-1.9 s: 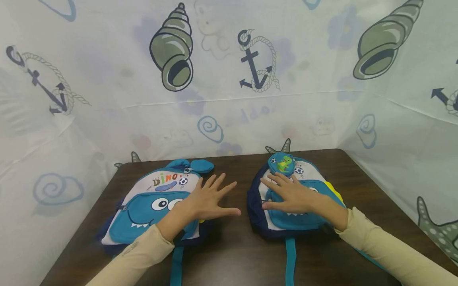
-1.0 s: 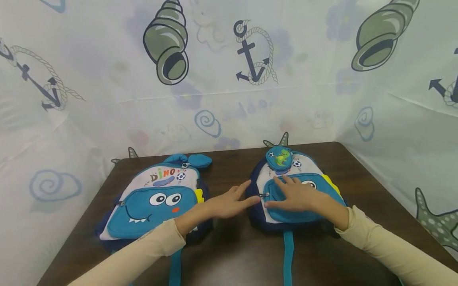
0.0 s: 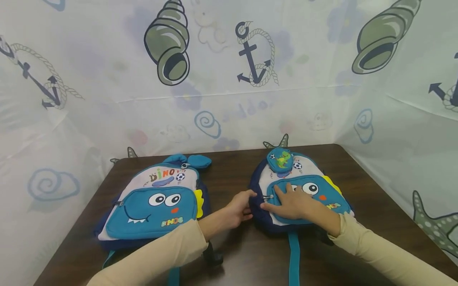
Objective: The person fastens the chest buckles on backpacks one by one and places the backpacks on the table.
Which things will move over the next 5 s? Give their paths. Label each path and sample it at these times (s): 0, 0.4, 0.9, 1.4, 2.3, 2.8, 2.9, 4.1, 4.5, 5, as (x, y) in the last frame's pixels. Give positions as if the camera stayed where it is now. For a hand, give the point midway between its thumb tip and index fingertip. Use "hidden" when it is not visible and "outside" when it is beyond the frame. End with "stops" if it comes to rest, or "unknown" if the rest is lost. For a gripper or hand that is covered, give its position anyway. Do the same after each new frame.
navy and teal dinosaur backpack: (297, 192) (296, 192) (295, 189) (291, 185) (277, 181) (274, 177) (274, 176) (282, 183) (285, 183) (293, 182)
left hand: (251, 196) (247, 191) (249, 180) (250, 167) (260, 143) (270, 138) (270, 138) (265, 144) (259, 154) (270, 193)
right hand: (263, 195) (263, 192) (263, 184) (263, 176) (269, 153) (272, 156) (274, 154) (251, 129) (259, 145) (268, 150)

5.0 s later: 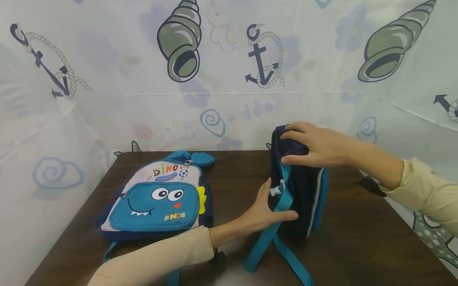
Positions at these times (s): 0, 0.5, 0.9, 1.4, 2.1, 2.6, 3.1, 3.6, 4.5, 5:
navy and teal dinosaur backpack: (298, 181) (299, 181) (297, 180) (297, 180) (309, 178) (306, 179) (295, 185) (281, 189) (278, 189) (278, 190)
left hand: (275, 191) (290, 197) (286, 195) (287, 196) (296, 197) (291, 200) (280, 207) (269, 211) (267, 213) (273, 200)
right hand: (276, 149) (272, 152) (275, 173) (283, 177) (306, 175) (315, 182) (313, 194) (303, 205) (300, 210) (303, 198)

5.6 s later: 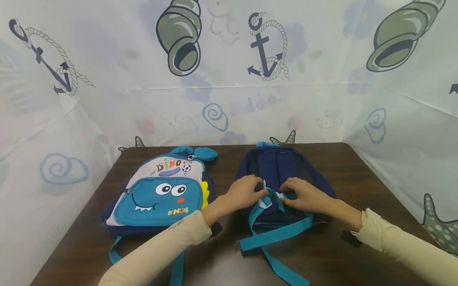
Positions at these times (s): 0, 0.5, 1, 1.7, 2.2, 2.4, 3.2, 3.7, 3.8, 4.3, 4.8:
left hand: (260, 187) (265, 185) (270, 190) (264, 183) (272, 184) (274, 185) (277, 186) (270, 187) (269, 189) unknown
right hand: (276, 197) (276, 195) (282, 193) (287, 187) (285, 185) (285, 185) (283, 189) (276, 188) (275, 188) (265, 191) (243, 192)

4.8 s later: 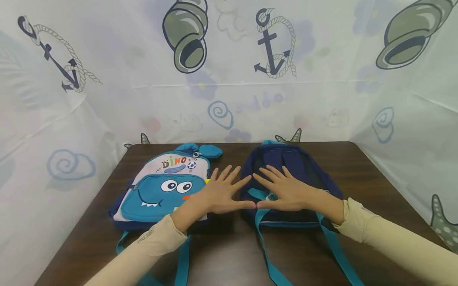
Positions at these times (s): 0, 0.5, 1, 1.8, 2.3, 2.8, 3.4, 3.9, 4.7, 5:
navy and teal dinosaur backpack: (165, 190) (165, 190) (165, 190) (165, 190) (165, 190) (169, 189) (173, 185) (181, 177) (199, 170) (203, 169)
right hand: (250, 189) (231, 190) (199, 194) (157, 199) (143, 195) (142, 197) (146, 191) (161, 167) (189, 148) (200, 148)

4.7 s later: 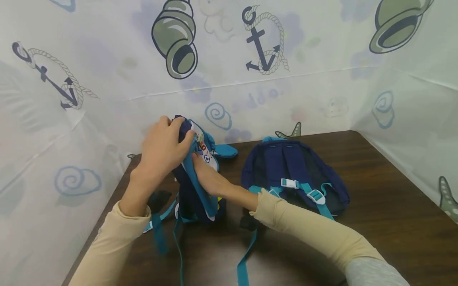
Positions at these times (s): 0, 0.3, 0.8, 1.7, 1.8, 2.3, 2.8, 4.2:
navy and teal dinosaur backpack: (197, 172) (201, 171) (202, 171) (206, 169) (207, 169) (209, 169) (206, 172) (224, 165)
left hand: (182, 126) (191, 125) (191, 124) (165, 150) (170, 167) (205, 189) (203, 187) (213, 177)
right hand: (186, 152) (197, 151) (198, 133) (187, 146) (188, 146) (189, 147) (179, 165) (211, 149)

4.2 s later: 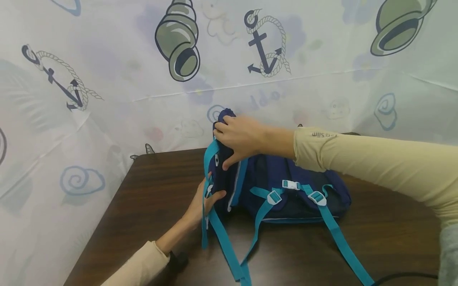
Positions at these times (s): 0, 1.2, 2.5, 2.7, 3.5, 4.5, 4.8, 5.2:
navy and teal dinosaur backpack: (226, 165) (210, 175) (197, 182) (196, 182) stops
left hand: (216, 177) (186, 187) (177, 188) (178, 190) (165, 192) (141, 219) (142, 208) (143, 184)
right hand: (213, 150) (212, 168) (201, 192) (200, 194) (194, 184) (193, 188) (193, 187) (193, 184)

